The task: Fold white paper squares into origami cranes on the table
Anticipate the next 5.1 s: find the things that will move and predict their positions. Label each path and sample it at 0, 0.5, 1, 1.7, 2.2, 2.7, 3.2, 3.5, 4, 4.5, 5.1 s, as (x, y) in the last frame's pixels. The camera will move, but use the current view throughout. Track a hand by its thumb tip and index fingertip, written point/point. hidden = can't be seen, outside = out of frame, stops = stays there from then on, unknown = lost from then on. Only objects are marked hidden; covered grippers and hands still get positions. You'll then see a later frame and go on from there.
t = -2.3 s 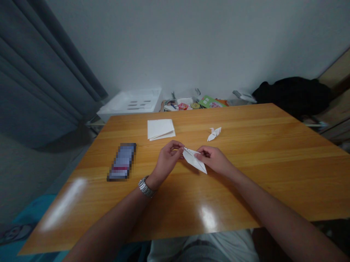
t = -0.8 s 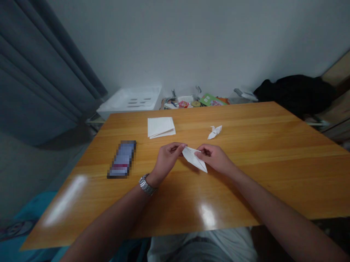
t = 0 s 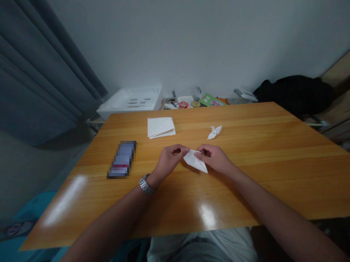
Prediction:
partly folded white origami paper: (195, 160) (195, 162) (195, 161) (195, 162) (193, 160) (192, 162) (192, 164) (192, 161) (191, 154) (195, 163) (193, 154)
left hand: (189, 150)/(189, 152) (188, 151)/(188, 154) (191, 153)/(190, 155) (191, 156)/(191, 156) (189, 156)/(189, 157) (190, 155)/(189, 158) (191, 157)/(190, 157) (188, 154)/(187, 156) (186, 150)/(184, 150) (192, 157)/(191, 156) (191, 155)/(189, 154)

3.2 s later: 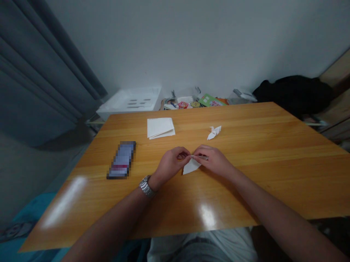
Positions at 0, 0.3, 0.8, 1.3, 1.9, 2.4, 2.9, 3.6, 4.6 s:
partly folded white origami paper: (191, 164) (192, 161) (191, 154) (195, 164) (193, 155) stops
left hand: (191, 157)/(190, 157) (188, 154)/(187, 156) (186, 150)/(183, 151) (192, 157)/(191, 157) (191, 155)/(188, 155) (189, 155)/(191, 152) (187, 154)/(190, 152) (188, 153)/(189, 150) (193, 155)/(190, 153)
right hand: (194, 157)/(194, 160) (195, 155)/(194, 152) (194, 155)/(193, 152) (195, 156)/(196, 156) (196, 153)/(194, 150) (197, 154)/(191, 150) (197, 154)/(192, 148) (195, 152)/(194, 152) (195, 153)/(195, 155)

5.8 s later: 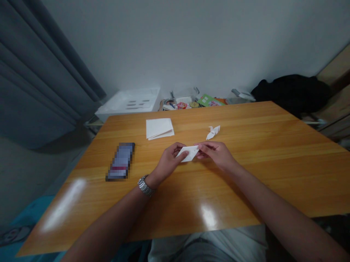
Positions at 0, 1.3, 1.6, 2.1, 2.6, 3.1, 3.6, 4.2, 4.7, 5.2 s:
right hand: (199, 146)/(194, 146) (196, 148)/(194, 153) (201, 143)/(194, 150) (196, 149)/(195, 152) (194, 153)/(192, 154) (194, 155)/(193, 156) (198, 154)/(196, 158) (193, 156)/(193, 159) (195, 153)/(195, 155) (197, 149)/(196, 151)

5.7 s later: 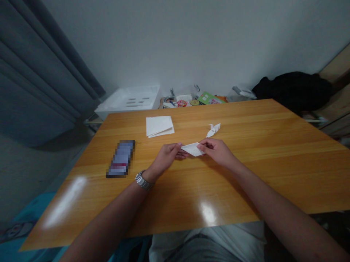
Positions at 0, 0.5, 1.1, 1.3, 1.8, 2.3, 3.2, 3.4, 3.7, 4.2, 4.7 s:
partly folded white origami paper: (194, 149) (193, 152) (189, 154) (189, 155) (185, 151) (186, 152) (190, 152) (191, 152) (191, 152) (189, 150) (189, 149)
left hand: (183, 143)/(188, 151) (188, 149)/(188, 151) (187, 150)/(188, 151) (185, 148)/(186, 149) (181, 146)/(181, 147) (183, 147)/(182, 149) (186, 154)/(188, 154) (187, 156)/(189, 156) (187, 157)/(189, 157) (189, 161)/(192, 156) (190, 169)/(192, 155)
right hand: (198, 146)/(197, 148) (195, 149)/(195, 152) (194, 152)/(193, 155) (194, 152)/(193, 155) (197, 152)/(195, 154) (197, 150)/(197, 156) (197, 153)/(195, 153) (198, 153)/(194, 153) (198, 154)/(192, 153) (195, 155)/(189, 150) (194, 163)/(189, 149)

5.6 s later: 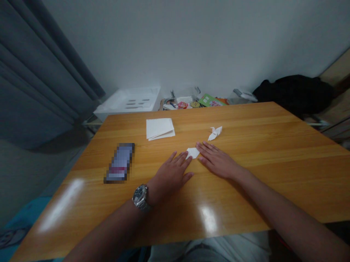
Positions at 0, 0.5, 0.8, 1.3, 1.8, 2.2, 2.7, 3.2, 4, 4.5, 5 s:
left hand: (192, 174)/(192, 159) (192, 168)/(194, 157) (192, 167)/(196, 157) (191, 165)/(192, 152) (192, 164)/(191, 152) (188, 156)/(189, 156) (187, 159)/(188, 157) (186, 160)/(189, 156) (186, 161)/(190, 157) (189, 163)/(192, 156) (190, 164)/(195, 161)
right hand: (200, 159)/(196, 146) (201, 157)/(196, 146) (200, 160)/(193, 153) (199, 161)/(192, 153) (199, 162)/(193, 153) (199, 162)/(192, 153) (199, 163)/(192, 154) (199, 162)/(192, 154) (200, 160)/(197, 159) (201, 162)/(199, 160) (199, 163)/(196, 165)

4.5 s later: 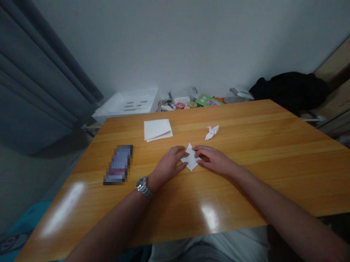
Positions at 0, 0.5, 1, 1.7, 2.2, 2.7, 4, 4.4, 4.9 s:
right hand: (199, 161)/(196, 160) (196, 162)/(194, 165) (196, 167)/(193, 165) (196, 166)/(194, 166) (196, 165)/(195, 167) (196, 161)/(195, 163) (195, 161)/(193, 162) (194, 158)/(195, 161) (194, 156)/(196, 158)

